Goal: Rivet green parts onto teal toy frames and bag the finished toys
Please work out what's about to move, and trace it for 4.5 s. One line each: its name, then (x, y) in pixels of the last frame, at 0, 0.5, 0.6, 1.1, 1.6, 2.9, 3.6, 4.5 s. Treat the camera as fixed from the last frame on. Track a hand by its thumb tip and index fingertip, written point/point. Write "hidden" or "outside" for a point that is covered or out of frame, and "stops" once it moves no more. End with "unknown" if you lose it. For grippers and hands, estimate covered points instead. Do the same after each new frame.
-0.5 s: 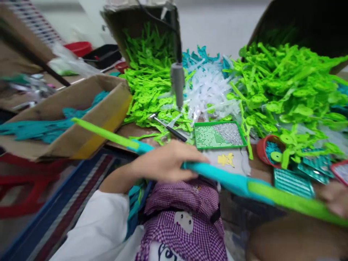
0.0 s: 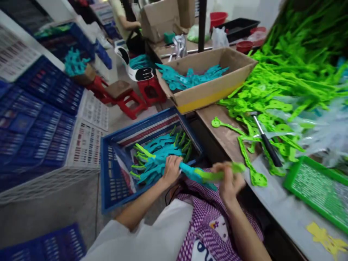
teal toy bow with green arms: (178, 165) (160, 139) (158, 137) hidden hidden hidden hidden hidden
teal plastic toy frame: (190, 78) (190, 78) (190, 78) (187, 78) (198, 28) (298, 186) outside outside
right hand: (223, 170)/(212, 166) (206, 171)/(206, 171) (208, 172)/(207, 172) (222, 175)/(219, 174) (231, 180)/(225, 176) (346, 257)/(339, 238) outside outside

